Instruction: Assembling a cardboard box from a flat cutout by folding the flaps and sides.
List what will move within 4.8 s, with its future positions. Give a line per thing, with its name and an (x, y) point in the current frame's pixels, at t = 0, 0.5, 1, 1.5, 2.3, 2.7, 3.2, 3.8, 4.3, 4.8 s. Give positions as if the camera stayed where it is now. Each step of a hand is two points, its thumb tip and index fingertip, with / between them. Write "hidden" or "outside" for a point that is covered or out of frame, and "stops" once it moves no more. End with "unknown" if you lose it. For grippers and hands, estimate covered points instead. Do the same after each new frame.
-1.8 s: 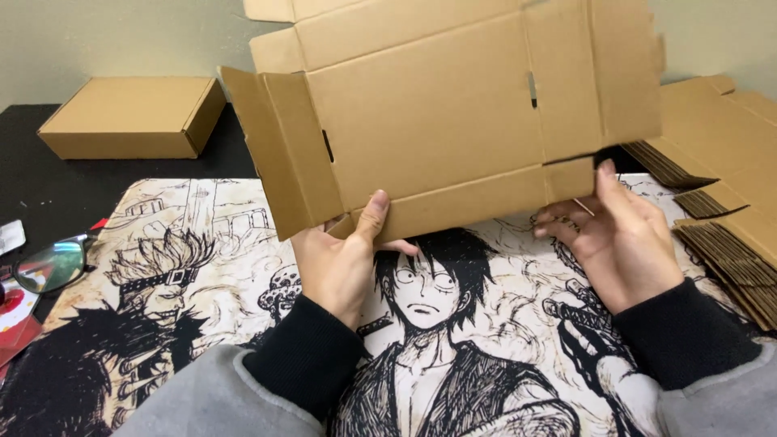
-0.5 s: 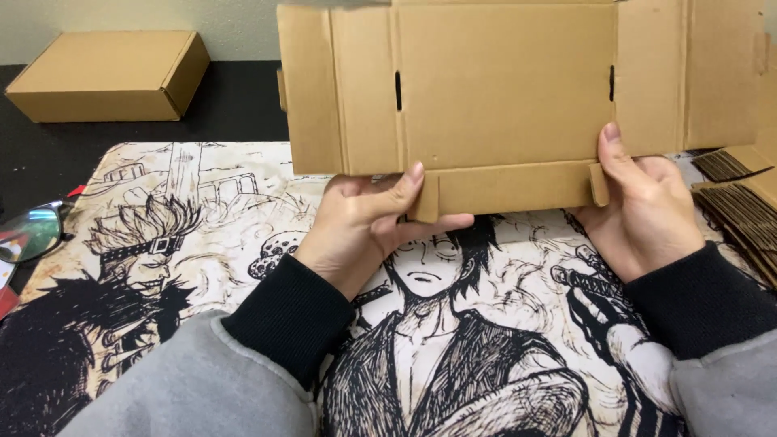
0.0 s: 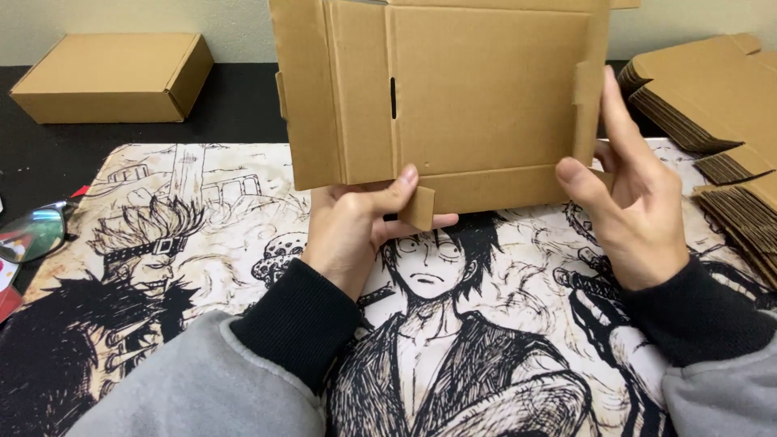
brown cardboard box cutout with flaps: (486, 87) (490, 93) (479, 99) (484, 105) (482, 108) (486, 106) (486, 112) (478, 145) (473, 172) (472, 188)
left hand: (420, 174)/(416, 173) (420, 169)/(411, 175) (398, 163)/(395, 170) (402, 146)/(381, 91) (385, 160)/(371, 108) (394, 141)/(379, 109) (414, 158)/(383, 120) (380, 170)/(374, 169) (379, 169)/(390, 157) (389, 193)/(390, 167)
right hand: (574, 158)/(615, 78) (598, 145)/(648, 79) (583, 146)/(587, 92) (569, 161)/(579, 125) (562, 168)/(570, 128) (562, 168)/(572, 126) (570, 169)/(574, 128) (612, 157)/(604, 161) (593, 177)/(573, 158) (583, 174)/(575, 130)

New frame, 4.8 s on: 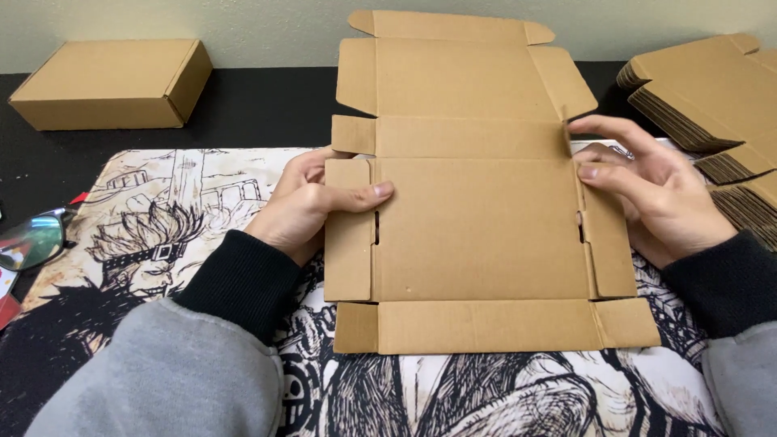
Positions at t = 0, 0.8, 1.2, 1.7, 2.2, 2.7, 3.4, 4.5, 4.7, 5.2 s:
brown cardboard box cutout with flaps: (474, 188) (485, 198) (473, 222) (474, 224) (474, 224) (469, 245) (470, 239) (473, 247) stops
left hand: (390, 194)/(390, 167) (352, 140)/(376, 145) (376, 150)/(381, 161) (374, 151)/(368, 162) (374, 143)/(372, 162) (376, 141)/(391, 138) (377, 111)/(378, 121) (380, 121)/(359, 75) (377, 125)/(373, 71) (381, 127)/(378, 68)
right hand: (585, 173)/(577, 129) (594, 156)/(578, 162) (584, 178)/(571, 177) (577, 176)/(576, 122) (575, 169)/(568, 129) (578, 176)/(562, 156) (544, 98)/(551, 56) (540, 110)/(543, 46) (536, 108)/(548, 48) (539, 116)/(536, 73)

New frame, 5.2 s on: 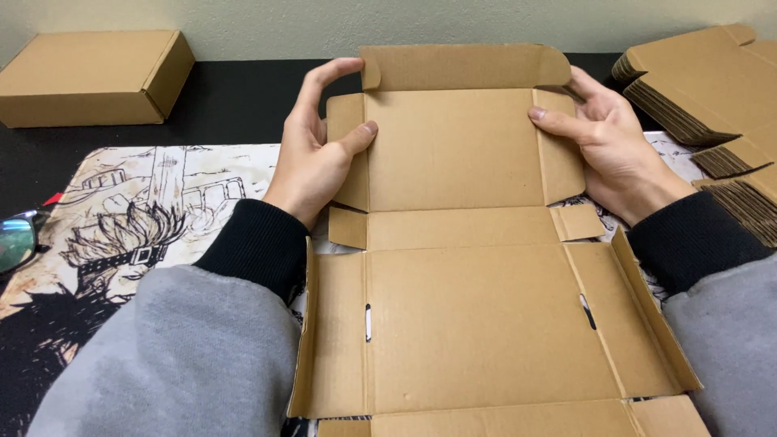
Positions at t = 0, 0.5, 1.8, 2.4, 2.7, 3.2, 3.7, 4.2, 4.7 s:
brown cardboard box cutout with flaps: (467, 252) (458, 242) (441, 218) (431, 194) (427, 184) (521, 199) (457, 161) (429, 13) (514, 113)
left hand: (370, 128)/(365, 66) (359, 127)/(361, 71) (400, 86)/(352, 149) (370, 111)/(375, 100) (353, 90)/(351, 80) (403, 217)/(469, 144) (425, 118)/(426, 98) outside/(271, 56) (433, 201)/(406, 93)
right hand: (532, 115)/(528, 71) (531, 111)/(549, 59) (458, 193)/(450, 152) (462, 188)/(462, 167) (457, 198)/(460, 175) (472, 188)/(465, 152) (479, 178)/(465, 140) (542, 149)/(559, 109) (571, 146)/(549, 123)

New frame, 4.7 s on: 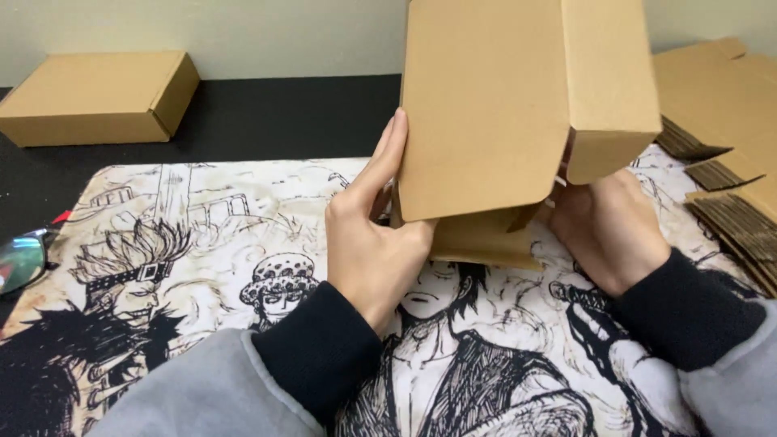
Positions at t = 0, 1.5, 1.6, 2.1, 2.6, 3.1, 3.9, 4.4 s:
brown cardboard box cutout with flaps: (504, 127) (474, 140) (472, 138) (470, 141) (472, 138) (452, 134) (435, 108) (434, 111)
left hand: (429, 212)/(401, 111) (448, 205)/(399, 119) (450, 202)/(396, 123) (452, 192)/(390, 127) (446, 175)/(394, 130) (423, 174)/(407, 211) (408, 161)/(393, 151) (398, 157)/(412, 186)
right hand: (560, 158)/(539, 136) (549, 147)/(519, 112) (551, 144)/(520, 112) (560, 137)/(521, 109) (575, 136)/(522, 119) (536, 157)/(532, 104) (517, 190)/(548, 95) (516, 199)/(549, 108)

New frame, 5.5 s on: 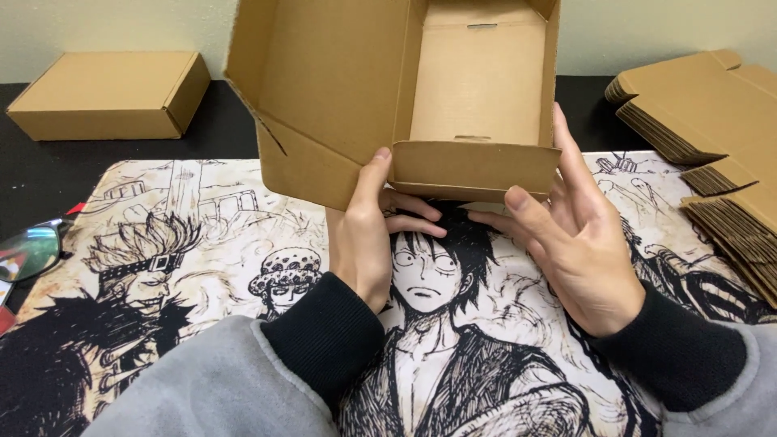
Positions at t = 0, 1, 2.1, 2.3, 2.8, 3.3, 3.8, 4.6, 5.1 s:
brown cardboard box cutout with flaps: (431, 97) (480, 98) (467, 103) (473, 106) (538, 137) (526, 110) (500, 108) (472, 101) (452, 103)
left hand: (383, 151)/(417, 159) (421, 171)/(434, 197) (424, 172)/(423, 158) (428, 167)/(418, 148) (434, 174)/(405, 133) (429, 180)/(410, 140) (438, 149)/(422, 205) (414, 135)/(435, 214) (427, 203)/(421, 215)
right hand: (516, 195)/(556, 107) (518, 192)/(487, 183) (469, 252)/(479, 187) (468, 267)/(484, 197) (453, 272)/(480, 223) (477, 239)/(477, 213) (481, 235)/(484, 212) (485, 236)/(486, 194) (468, 256)/(487, 192)

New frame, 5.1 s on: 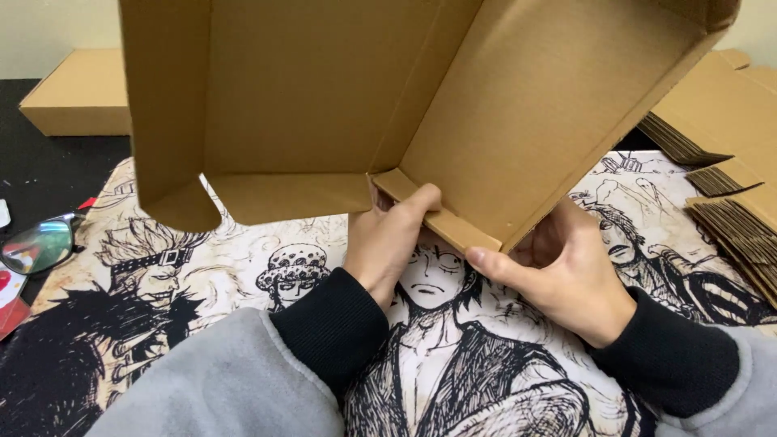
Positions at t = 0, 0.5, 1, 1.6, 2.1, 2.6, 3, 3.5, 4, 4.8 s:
brown cardboard box cutout with flaps: (461, 103) (470, 101) (475, 75) (499, 122) (469, 185) (550, 122) (537, 123) (548, 96) (551, 111) (593, 117)
left hand: (435, 202)/(428, 214) (437, 197)/(438, 215) (425, 129)/(423, 150) (385, 149)/(407, 176) (348, 195)/(376, 173) (362, 116)/(413, 128) (470, 169)/(411, 155) (476, 203)/(471, 219) (529, 237)/(522, 206) (537, 278)/(528, 265)
right hand: (475, 254)/(494, 191) (477, 250)/(489, 190) (482, 267)/(476, 202) (600, 150)/(551, 137) (579, 174)/(524, 178) (587, 158)/(582, 165) (574, 153)/(558, 167) (657, 111)/(528, 111) (542, 174)/(531, 163) (531, 207)/(527, 192)

